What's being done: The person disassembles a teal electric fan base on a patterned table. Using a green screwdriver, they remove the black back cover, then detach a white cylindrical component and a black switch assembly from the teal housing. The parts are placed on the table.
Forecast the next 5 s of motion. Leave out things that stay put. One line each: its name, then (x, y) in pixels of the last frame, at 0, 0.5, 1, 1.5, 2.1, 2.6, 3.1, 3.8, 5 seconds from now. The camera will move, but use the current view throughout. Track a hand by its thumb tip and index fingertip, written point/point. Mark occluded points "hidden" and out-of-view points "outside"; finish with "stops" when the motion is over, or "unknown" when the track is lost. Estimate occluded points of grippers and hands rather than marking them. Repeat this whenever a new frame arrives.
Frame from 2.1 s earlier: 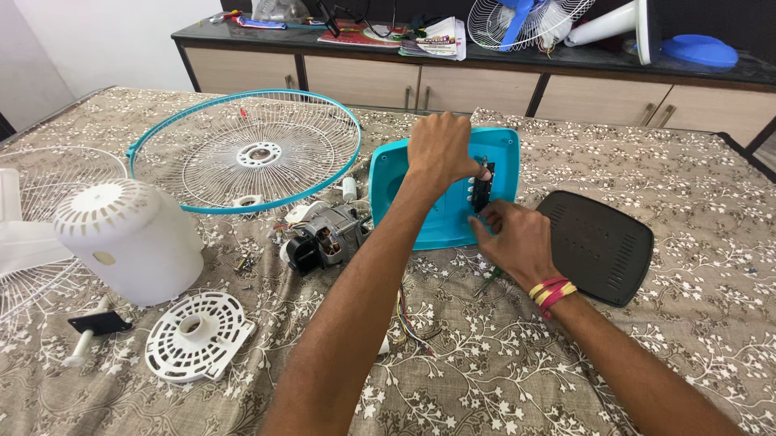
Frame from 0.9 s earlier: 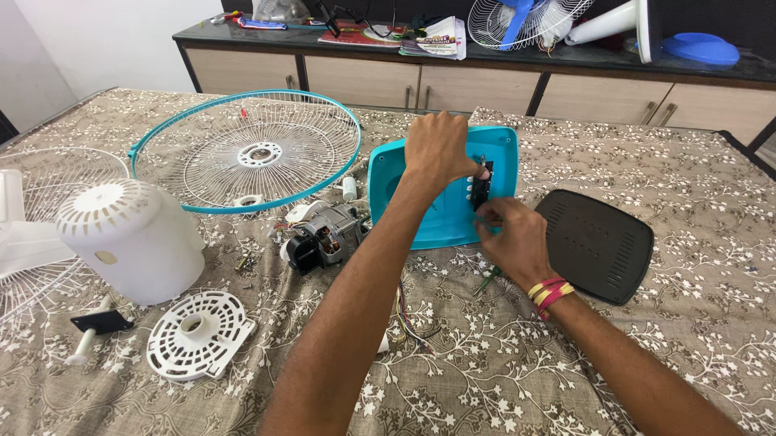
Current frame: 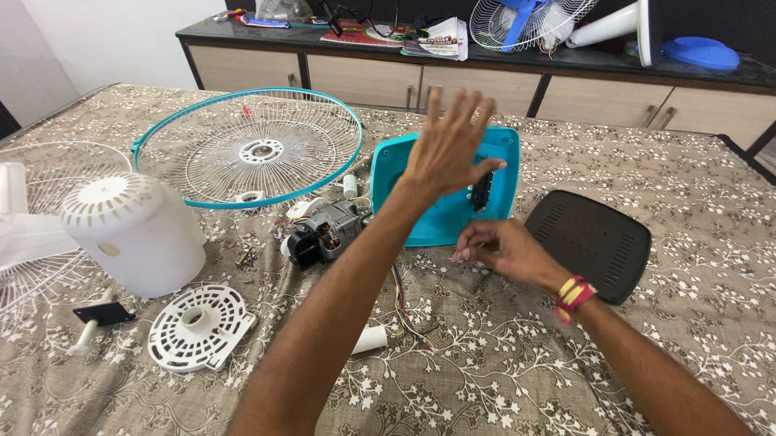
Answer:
black switch assembly with white buttons: (481, 189) (481, 189) (489, 183) (491, 182) (496, 186) (499, 194) (501, 181) (460, 196) (449, 192)
left hand: (507, 166)/(484, 100) (484, 205)/(467, 184) (483, 197)/(475, 181) (492, 202)/(480, 187) (488, 212)/(487, 186) (482, 206)/(489, 198) (478, 178)/(486, 184) (452, 194)/(446, 173) (454, 201)/(444, 176)
right hand: (458, 255)/(458, 251) (476, 280)/(457, 273) (499, 185)/(499, 179) (500, 188)/(502, 186) (509, 187)/(510, 184) (509, 200)/(512, 191) (514, 192)/(513, 175) (478, 192)/(463, 187) (462, 205)/(460, 191)

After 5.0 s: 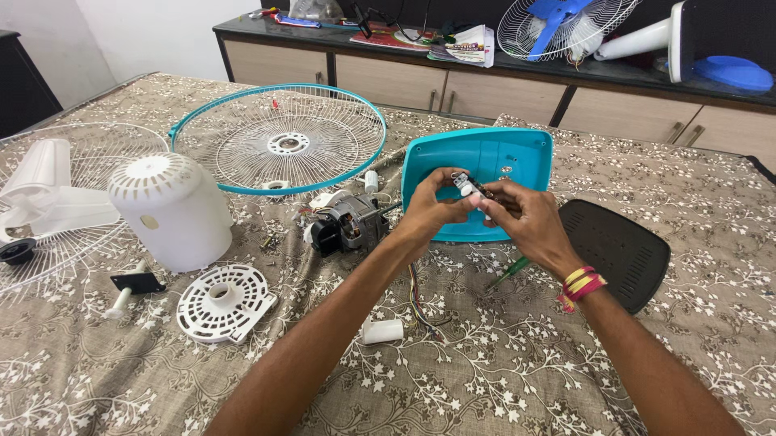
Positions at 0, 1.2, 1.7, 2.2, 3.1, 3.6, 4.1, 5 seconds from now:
black switch assembly with white buttons: (472, 189) (461, 199) (464, 200) (465, 204) (464, 226) (473, 207) stops
left hand: (475, 199)/(466, 176) (473, 214)/(457, 174) (462, 193)/(460, 176) (463, 192)/(461, 181) (463, 198)/(456, 201) (474, 209)/(467, 194) (473, 217)/(470, 189) (468, 209)/(463, 183)
right hand: (482, 203)/(481, 191) (473, 231)/(473, 195) (473, 227)/(474, 198) (475, 217)/(470, 200) (459, 236)/(472, 221) (477, 212)/(472, 211) (483, 218)/(479, 209) (475, 224)/(471, 193)

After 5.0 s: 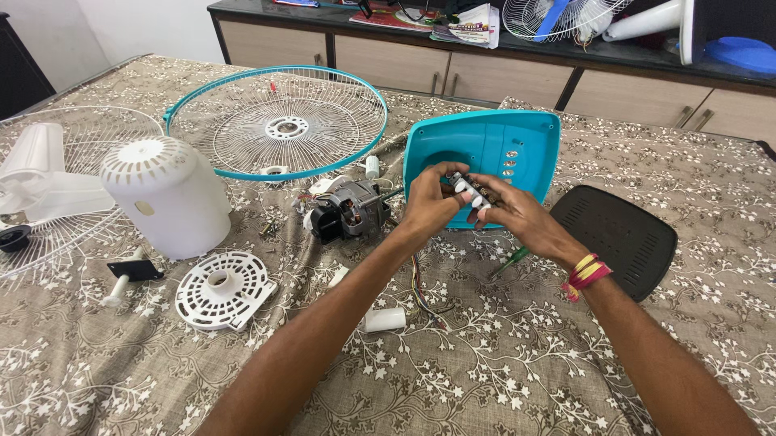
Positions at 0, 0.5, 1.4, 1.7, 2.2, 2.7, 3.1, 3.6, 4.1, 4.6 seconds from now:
black switch assembly with white buttons: (472, 191) (475, 189) (466, 193) (471, 200) (472, 202) (471, 204) (468, 210) (425, 230) (384, 246) (399, 236)
left hand: (470, 195)/(465, 168) (480, 202)/(468, 170) (471, 196)/(460, 176) (468, 185)/(463, 178) (462, 182)/(460, 178) (460, 182)/(452, 200) (468, 188)/(441, 216) (446, 152)/(428, 160) (422, 134)/(413, 137) (421, 140)/(413, 143)
right hand: (478, 210)/(473, 177) (483, 194)/(475, 183) (474, 204)/(469, 179) (474, 202)/(467, 183) (488, 191)/(462, 185) (474, 216)/(471, 200) (476, 218)/(471, 219) (435, 242)/(435, 223) (397, 259)/(402, 240) (403, 250)/(413, 229)

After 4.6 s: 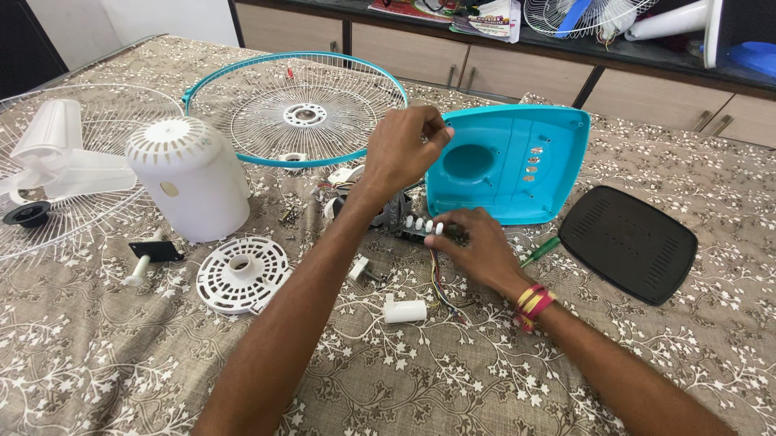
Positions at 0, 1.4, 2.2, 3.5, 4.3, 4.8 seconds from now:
teal fan base: (506, 163) (545, 157) (525, 165) (519, 160) (528, 153) (528, 153)
left hand: (451, 132)/(442, 135) (510, 187)/(569, 182) (475, 241)/(489, 197) (478, 228)/(473, 186) (460, 233)/(469, 202) (465, 229)/(472, 200)
right hand: (426, 242)/(436, 222) (600, 152)/(575, 153) (564, 170)/(581, 169) (513, 104)/(567, 89) (557, 282)/(518, 275) unknown

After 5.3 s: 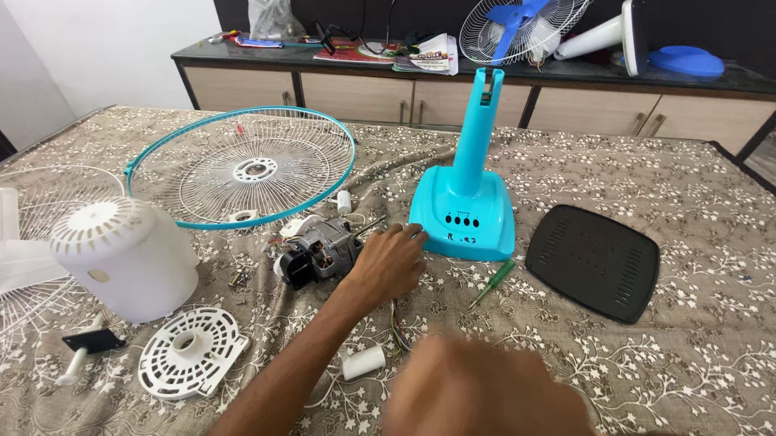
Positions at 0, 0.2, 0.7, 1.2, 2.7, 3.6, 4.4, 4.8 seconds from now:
black switch assembly with white buttons: hidden hidden hidden hidden (379, 280) (379, 280) (380, 281) (409, 257)
left hand: (416, 265)/(416, 240) (411, 265)/(407, 245) (411, 269)/(412, 236) (416, 276)/(415, 234) (406, 208)/(404, 192) (397, 212)/(386, 199) (359, 282)/(394, 260) (414, 264)/(421, 249)
right hand: outside (440, 228)/(424, 229) (465, 192)/(492, 145) (452, 186)/(473, 162) (530, 121)/(501, 124) (487, 151)/(485, 139) (442, 231)/(433, 227) (438, 283)/(434, 272)

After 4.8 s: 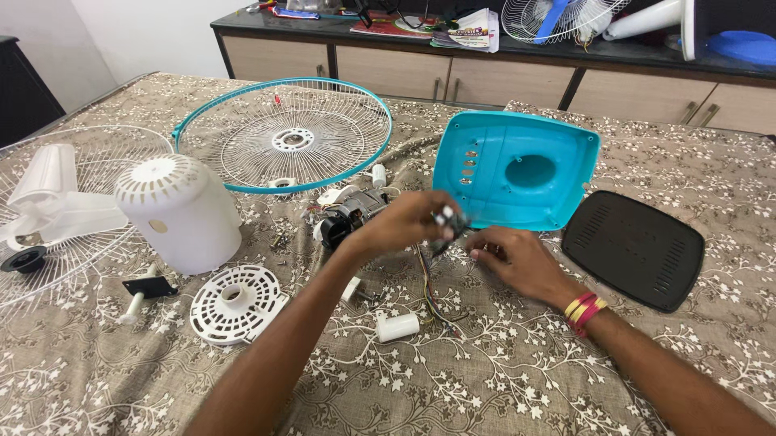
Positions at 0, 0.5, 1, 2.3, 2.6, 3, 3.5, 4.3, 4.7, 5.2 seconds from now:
black switch assembly with white buttons: (447, 228) (432, 204) (418, 210) (429, 215) (429, 238) (439, 258) (452, 267) (446, 224) (451, 231) (454, 234)
left hand: (451, 236)/(458, 222) (421, 189)/(440, 188) (410, 175)/(437, 195) (417, 187)/(431, 189) (434, 205)/(444, 209) (448, 231)/(446, 226) (458, 245)/(448, 246) (434, 202)/(435, 195) (441, 207)/(437, 198) (443, 215)/(446, 208)
right hand: (472, 257)/(468, 246) (466, 261)/(465, 252) (466, 263)/(466, 254) (468, 262)/(468, 255) (467, 262)/(467, 254) (468, 261)/(469, 254) (470, 264)/(471, 248) (468, 260)/(468, 252) (467, 243)/(472, 216) (456, 259)/(458, 223)

